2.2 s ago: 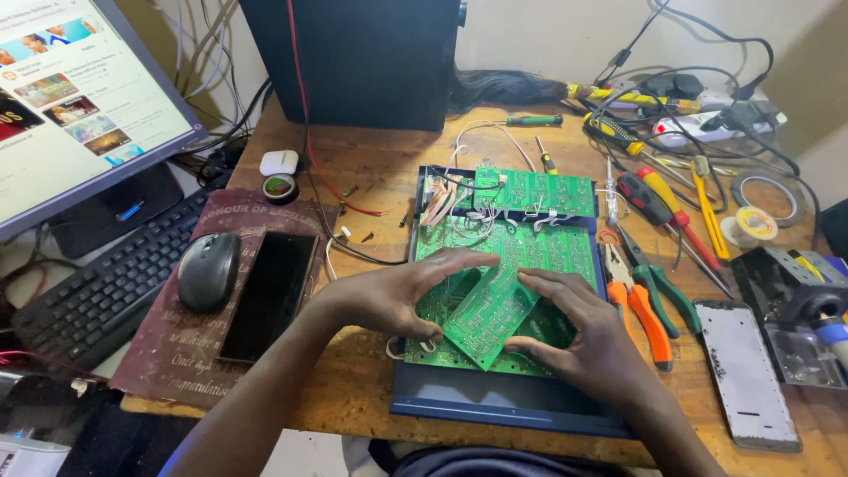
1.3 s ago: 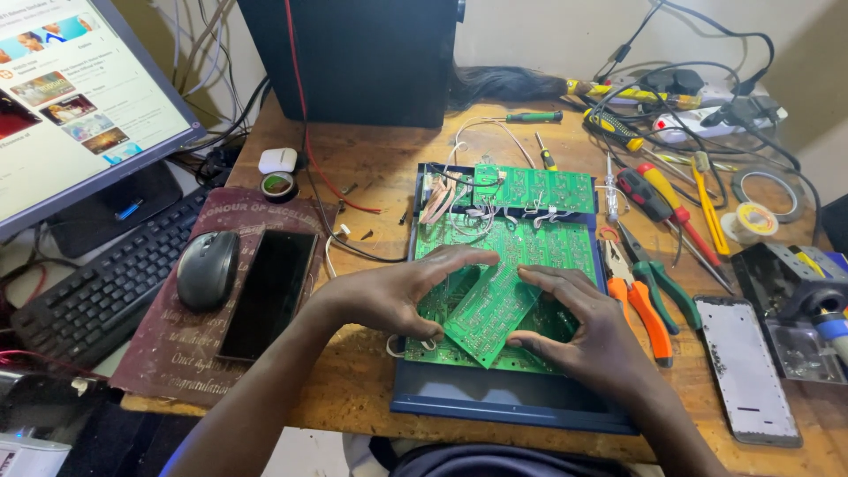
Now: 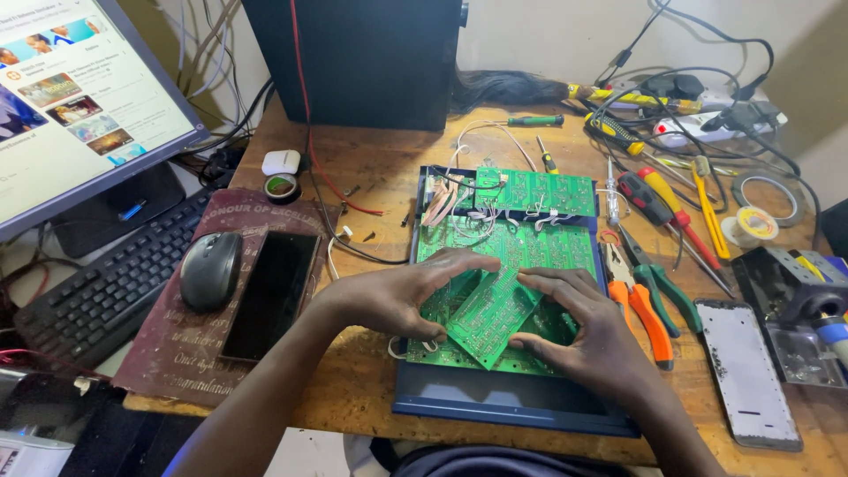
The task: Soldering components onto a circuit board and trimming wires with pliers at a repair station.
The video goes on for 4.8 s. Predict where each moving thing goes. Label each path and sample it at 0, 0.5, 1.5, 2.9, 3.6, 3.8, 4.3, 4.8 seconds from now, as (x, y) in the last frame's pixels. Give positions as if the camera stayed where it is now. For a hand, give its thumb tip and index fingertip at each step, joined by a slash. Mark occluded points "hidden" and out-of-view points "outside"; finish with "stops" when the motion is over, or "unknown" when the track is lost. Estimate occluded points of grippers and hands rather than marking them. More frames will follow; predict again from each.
small green circuit board: (493, 315) (492, 315) (535, 239) (515, 260) (535, 282) (538, 288) (537, 299) (547, 301)
left hand: (441, 339)/(500, 267) (441, 338)/(500, 267) (509, 209)/(531, 206) (515, 227)/(507, 207) (539, 271)/(541, 224) (541, 277)/(549, 236) (546, 280)/(557, 239) (553, 280)/(558, 238)
right hand: (511, 344)/(515, 275) (511, 344)/(518, 275) (574, 244)/(556, 265) (555, 267)/(540, 280) (566, 273)/(595, 301) (577, 266)/(599, 298) (604, 255)/(591, 281) (597, 258)/(582, 278)

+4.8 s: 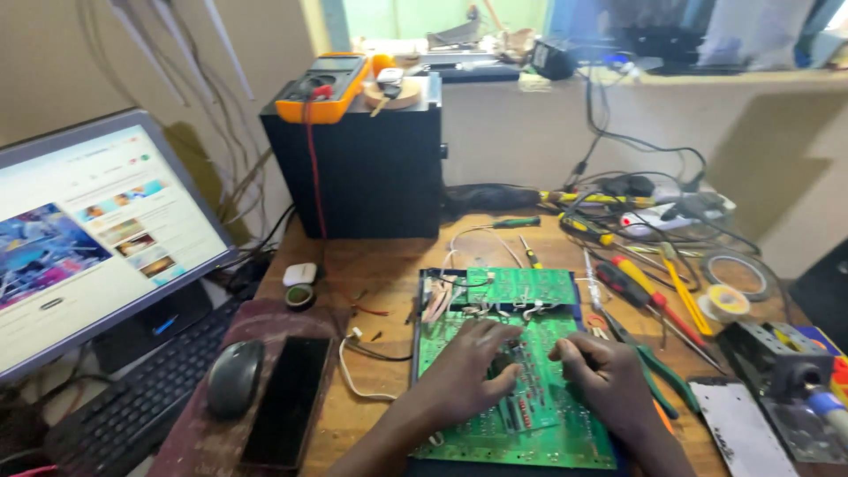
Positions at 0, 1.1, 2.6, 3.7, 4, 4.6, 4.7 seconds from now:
left hand: (522, 368)/(525, 329) (510, 373)/(519, 335) (391, 145)/(386, 121) (385, 114)/(396, 91) (370, 172)/(383, 148) (323, 291)/(317, 293) (304, 299)/(301, 302)
right hand: (563, 345)/(556, 364) (555, 341)/(555, 372) (531, 340)/(525, 353) (533, 328)/(525, 337) stops

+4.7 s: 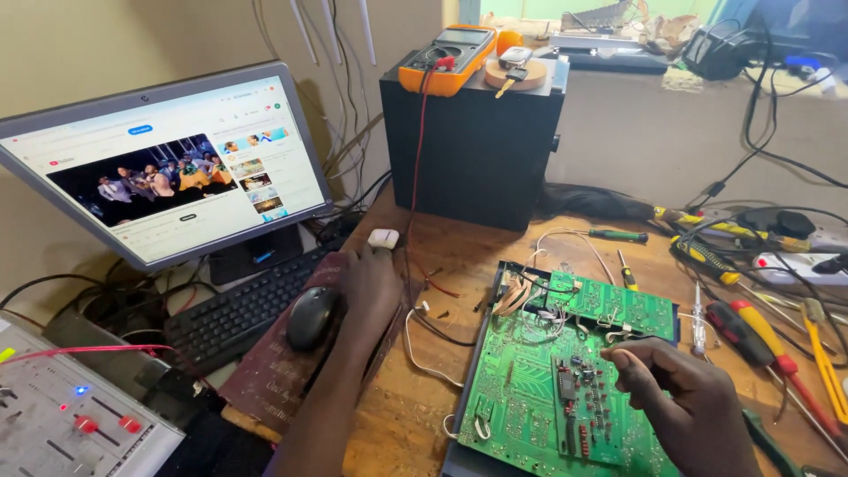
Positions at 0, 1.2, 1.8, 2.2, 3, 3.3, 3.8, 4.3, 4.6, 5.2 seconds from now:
black electrical tape roll: hidden (656, 352) (610, 330) (596, 333) (596, 329) (597, 331) (594, 327) (592, 330) (593, 331) (589, 325)
left hand: (388, 262)/(385, 264) (631, 366)/(631, 306) (617, 351)/(628, 310) (595, 317)/(622, 340) (617, 360)/(598, 311) (622, 362)/(599, 312) (626, 356)/(596, 311) (626, 353)/(597, 316) (622, 355)/(593, 318) (620, 347)/(589, 313)
right hand: (623, 359)/(606, 364) (647, 334)/(633, 340) (664, 336)/(632, 367) (627, 355)/(622, 331) (627, 350)/(634, 331) (641, 347)/(633, 338) (632, 349)/(631, 346) (632, 352)/(632, 357) (626, 354)/(630, 359) (629, 352)/(626, 355)

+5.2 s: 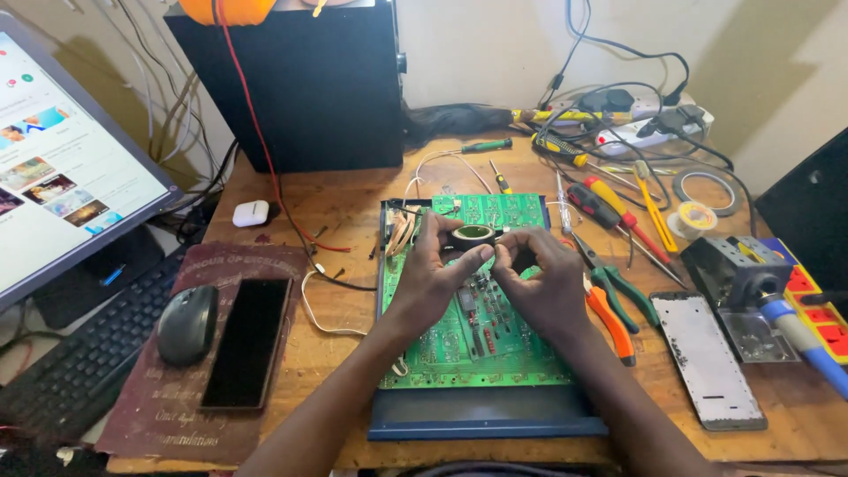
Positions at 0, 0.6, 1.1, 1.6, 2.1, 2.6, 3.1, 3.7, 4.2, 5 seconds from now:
black electrical tape roll: (473, 237) (478, 241) (475, 239) (479, 240) (478, 239) (480, 241) (473, 238) (488, 255) (483, 265) (470, 253)
left hand: (492, 249)/(465, 226) (492, 255)/(471, 230) (489, 252)/(466, 226) (496, 253)/(472, 228) (496, 250)/(470, 227) (494, 259)/(472, 227) (487, 250)/(466, 224) (488, 280)/(491, 239) (509, 297)/(494, 241) (469, 244)/(488, 237)
right hand: (504, 251)/(502, 255) (507, 252)/(508, 256) (503, 249)/(501, 248) (507, 248)/(505, 247) (507, 249)/(505, 250) (509, 252)/(509, 252) (499, 242)/(499, 236) (535, 222)/(532, 234) (539, 220)/(536, 232) (566, 220)/(561, 213)

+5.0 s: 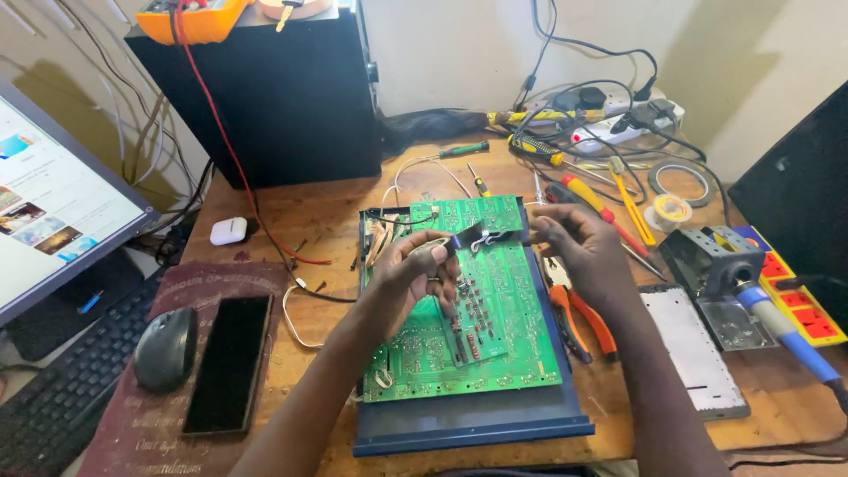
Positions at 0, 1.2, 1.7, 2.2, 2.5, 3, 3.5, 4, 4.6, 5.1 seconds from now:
black electrical tape roll: (444, 260) (465, 271) (458, 287) (460, 296) (461, 297) (484, 302) stops
orange-handled pliers: (571, 302) (570, 297) (590, 263) (550, 296) (566, 297) (532, 294) stops
left hand: (440, 252)/(461, 243) (462, 259)/(470, 211) (475, 287)/(486, 231) (484, 309)/(493, 238) (482, 309)/(492, 237) (493, 332)/(509, 261) (489, 337)/(505, 260) stops
right hand: (537, 222)/(534, 214) (563, 338)/(590, 285) (604, 295)/(593, 264) (562, 328)/(567, 319) (584, 333)/(574, 308) (555, 329)/(540, 305) (551, 326)/(557, 316) (546, 326)/(526, 290) (540, 321)/(535, 293) (541, 319)/(527, 288)

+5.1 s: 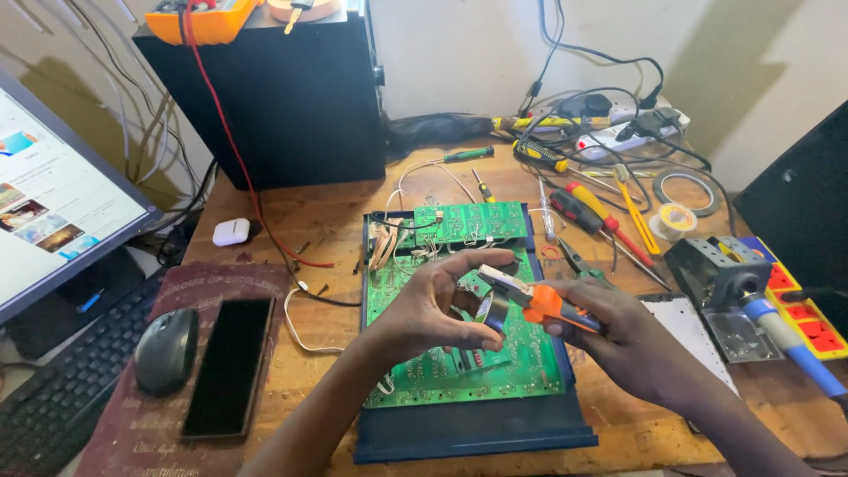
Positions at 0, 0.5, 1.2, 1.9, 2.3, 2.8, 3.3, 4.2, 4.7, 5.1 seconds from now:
black electrical tape roll: (490, 311) (481, 301) (481, 301) (474, 293) (464, 272) (465, 277) (459, 271) (454, 270) (435, 254) (432, 252)
orange-handled pliers: (541, 301) (560, 288) (570, 274) (586, 282) stops
left hand: (498, 345)/(514, 260) (487, 335)/(500, 251) (493, 345)/(499, 244) (488, 318)/(481, 236) (486, 282)/(482, 256) (497, 279)/(468, 266) (483, 286)/(474, 259) (438, 242)/(466, 246) (466, 278)/(450, 239) (458, 257)/(450, 250)
right hand: (549, 328)/(534, 295) (587, 314)/(564, 283) (571, 271)/(584, 260) (497, 259)/(498, 274) (489, 254)/(496, 266) (483, 256)/(487, 257) (487, 247)/(487, 262) (490, 285)/(493, 225) (599, 235)/(592, 217) (602, 293)/(597, 288)

